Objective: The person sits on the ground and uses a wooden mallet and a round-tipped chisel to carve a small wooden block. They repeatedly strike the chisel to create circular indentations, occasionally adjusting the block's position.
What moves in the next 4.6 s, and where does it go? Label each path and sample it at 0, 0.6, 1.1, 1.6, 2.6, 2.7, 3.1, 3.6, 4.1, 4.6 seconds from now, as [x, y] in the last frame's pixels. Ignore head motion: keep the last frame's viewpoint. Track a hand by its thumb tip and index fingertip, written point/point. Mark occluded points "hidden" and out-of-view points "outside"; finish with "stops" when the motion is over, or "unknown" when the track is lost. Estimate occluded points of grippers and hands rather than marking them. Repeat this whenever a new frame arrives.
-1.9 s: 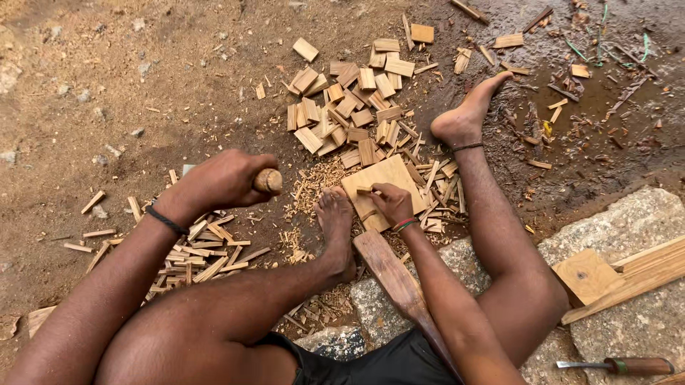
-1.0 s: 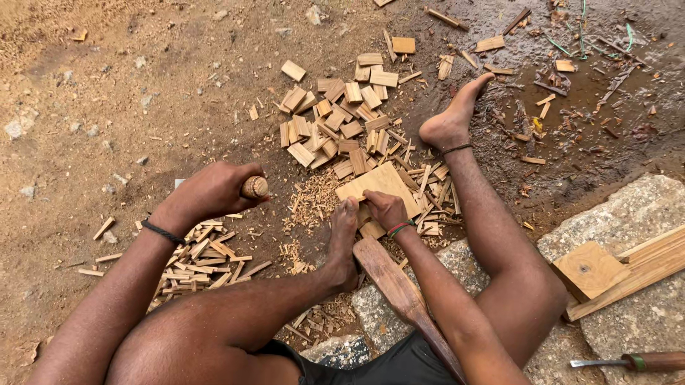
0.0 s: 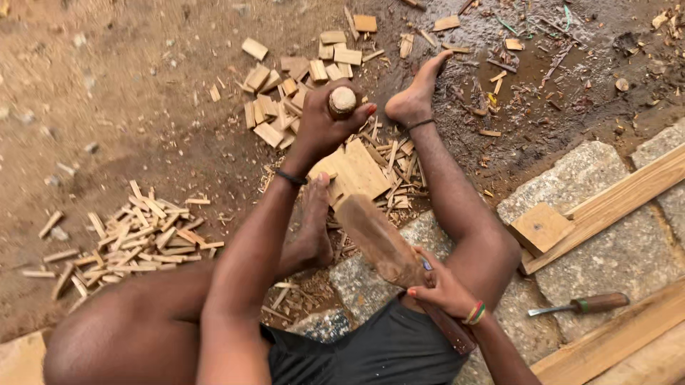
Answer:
wide chisel with round wooden handle: [338, 108] [349, 152] [355, 155] [331, 136] [349, 160] [345, 161] [346, 165] [348, 169] [345, 158] [350, 159]
wooden mallet: [394, 257] [569, 234] [564, 236] [585, 256] [401, 152] [417, 137] [393, 170] [404, 164] [443, 175] [470, 174]
left hand: [372, 114]/[361, 106] [372, 151]/[363, 148] [376, 158]/[367, 153] [354, 133]/[344, 132] [367, 167]/[361, 157] [367, 164]/[357, 158] [366, 169]/[362, 152] [368, 177]/[361, 169] [368, 165]/[355, 160] [371, 165]/[360, 162]
right hand: [413, 295]/[418, 248] [486, 282]/[497, 242] [472, 267]/[490, 250] [484, 259]/[518, 247] [412, 188]/[445, 139] [416, 182]/[465, 135] [414, 204]/[426, 151] [421, 194]/[446, 155] [427, 221]/[475, 184] [434, 213]/[494, 184]

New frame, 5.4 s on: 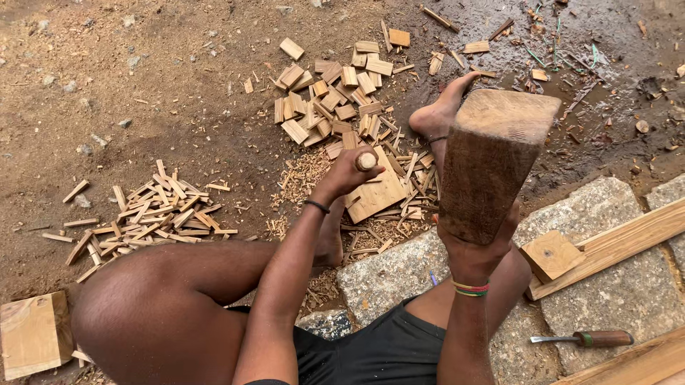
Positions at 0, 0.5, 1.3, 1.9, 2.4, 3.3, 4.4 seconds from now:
wide chisel with round wooden handle: [363, 165] [357, 166] [347, 167] [348, 177] [326, 146] [320, 144] [350, 148]
wooden mallet: [488, 182] [404, 179] [483, 189] [406, 192] [415, 249] [381, 228] [393, 223]
left hand: [383, 170]/[372, 167] [375, 172]/[373, 164] [372, 173]/[360, 168] [371, 187]/[370, 171] [353, 145]/[342, 148] [346, 140]/[336, 142] [377, 143]/[365, 142]
right hand: [436, 217]/[514, 197] [421, 216]/[453, 176] [443, 229]/[504, 207] [423, 228]/[445, 184] [424, 273]/[441, 243] [350, 183]/[344, 177] [397, 233]/[412, 204]

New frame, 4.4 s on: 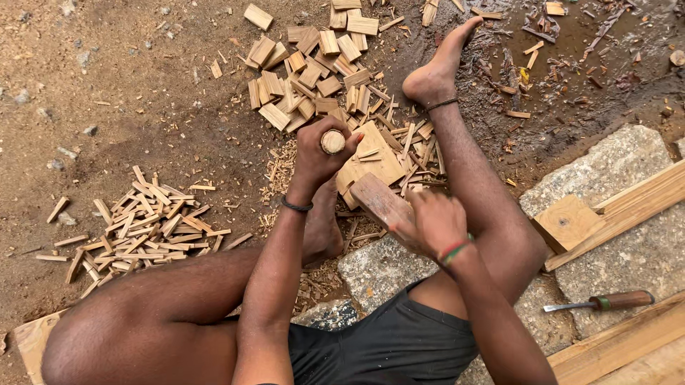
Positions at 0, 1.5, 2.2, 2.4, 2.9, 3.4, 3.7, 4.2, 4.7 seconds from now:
wide chisel with round wooden handle: [331, 144] hidden hidden [335, 159] [312, 141] [283, 120] [263, 105] [208, 41] [281, 72]
wooden mallet: [391, 212] [378, 169] [384, 186] [406, 156] [374, 196] [375, 184] [427, 222] [389, 250] [399, 244]
left hand: [360, 135]/[347, 136] [360, 158]/[350, 147] [346, 162]/[340, 148] [353, 169]/[345, 162] [345, 165]/[340, 148] [339, 161]/[334, 151] [289, 93]/[283, 98] [273, 43]/[227, 60] [319, 67]/[309, 77]
right hand: [395, 225]/[409, 192] [421, 194]/[417, 156] [421, 224]/[427, 169] [429, 216]/[461, 164] [410, 223]/[409, 173] [407, 219]/[407, 165] [425, 265]/[454, 213] [402, 273]/[405, 236] [383, 197]/[383, 184]

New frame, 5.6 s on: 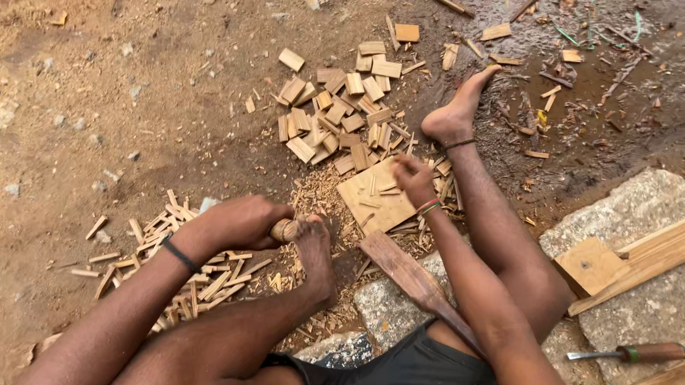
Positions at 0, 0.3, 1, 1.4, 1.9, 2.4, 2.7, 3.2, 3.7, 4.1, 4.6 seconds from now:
wide chisel with round wooden handle: [262, 224] [257, 220] [248, 220] [244, 217] [235, 205] [169, 181] [173, 201] [195, 201] [212, 204] [218, 211] [220, 215]
bunch of thin split wood strips: [380, 190] [375, 191] [381, 190] [384, 192] [370, 204] [385, 201] [386, 197] hidden hidden hidden hidden
small wooden block: hidden hidden hidden hidden hidden hidden hidden hidden [355, 121] [347, 118] [339, 130]
left hand: [283, 243]/[279, 227] [277, 241]/[273, 222] [271, 236]/[274, 221] [269, 234]/[264, 219] [262, 210]/[249, 204] [203, 172]/[179, 168] [197, 197]/[174, 193] [222, 194]/[201, 191] [236, 204]/[223, 195] [242, 208]/[232, 204] [243, 215]/[237, 210]
right hand: [396, 167]/[391, 162] [372, 180]/[383, 179] [383, 188]/[387, 179] [385, 198]/[388, 183] [372, 210]/[373, 198] [384, 209]/[392, 198] [383, 203]/[390, 198] [277, 204]/[284, 179] [352, 133]/[363, 112] [339, 136]/[342, 123] [342, 141]/[342, 133]

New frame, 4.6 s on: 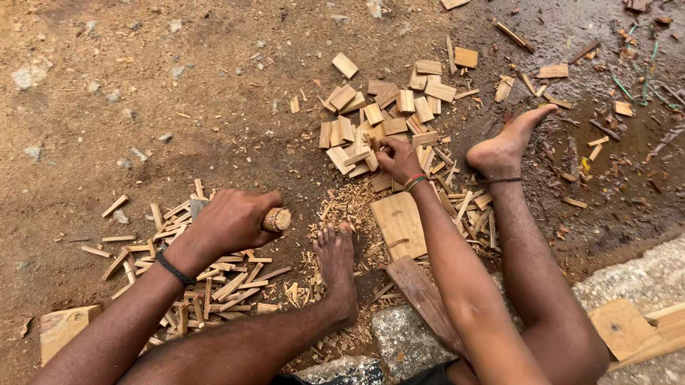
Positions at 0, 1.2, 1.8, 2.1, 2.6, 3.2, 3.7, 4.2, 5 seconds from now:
wide chisel with round wooden handle: [255, 216] [308, 205] [301, 209] [295, 209] [290, 213] [287, 212] [299, 212] [302, 199] [296, 193]
small wooden block: [378, 142] [397, 211] hidden hidden hidden hidden hidden hidden hidden
small wooden block: hidden hidden [422, 155] [413, 158] [423, 154] [421, 166] [395, 222] [393, 221] [400, 226]
left hand: [278, 219]/[272, 213] [336, 222]/[328, 200] [321, 223]/[316, 204] [318, 223]/[309, 211] [313, 224]/[305, 215] [307, 226]/[303, 213] [316, 231]/[315, 211] [327, 216]/[319, 198] [321, 206]/[312, 194]
right hand: [379, 153]/[380, 145] [395, 209]/[396, 203] [435, 152]/[433, 154] [419, 148]/[430, 156] [422, 159]/[433, 143] [410, 171]/[423, 156] [395, 226]/[393, 214] stops

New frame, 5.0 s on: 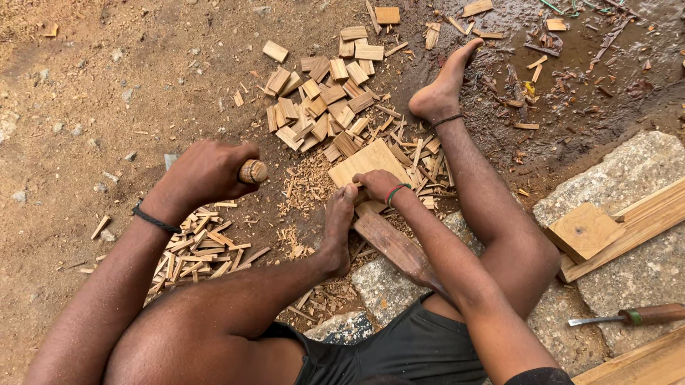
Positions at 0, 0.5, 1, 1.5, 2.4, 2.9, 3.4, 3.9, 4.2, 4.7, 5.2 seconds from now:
wide chisel with round wooden handle: [233, 169] [250, 157] [376, 146] [365, 155] [380, 168] [371, 162] [363, 186] [367, 166] [380, 177] [362, 156] hidden
wooden mallet: [406, 257] [406, 257] [407, 255] [476, 242] [658, 334] [625, 227] [423, 176] [558, 159] [532, 159] [540, 153] [400, 184]
left hand: [261, 177]/[250, 167] [284, 173]/[273, 153] [412, 159]/[399, 144] [392, 155]/[382, 153] [404, 181]/[395, 171] [396, 168]/[386, 161] [387, 185]/[383, 175] [393, 168]/[380, 165] [400, 178]/[397, 168] [387, 162]/[372, 157] [377, 182]/[378, 169]
right hand: [362, 190]/[357, 181] [411, 213]/[417, 178] [426, 285]/[431, 247] [491, 294]/[502, 249] [611, 316]/[668, 293] [551, 211]/[607, 207] [445, 219]/[480, 175] [490, 213]/[548, 192] [478, 214]/[545, 189] [473, 211]/[544, 186] [435, 212]/[447, 166]

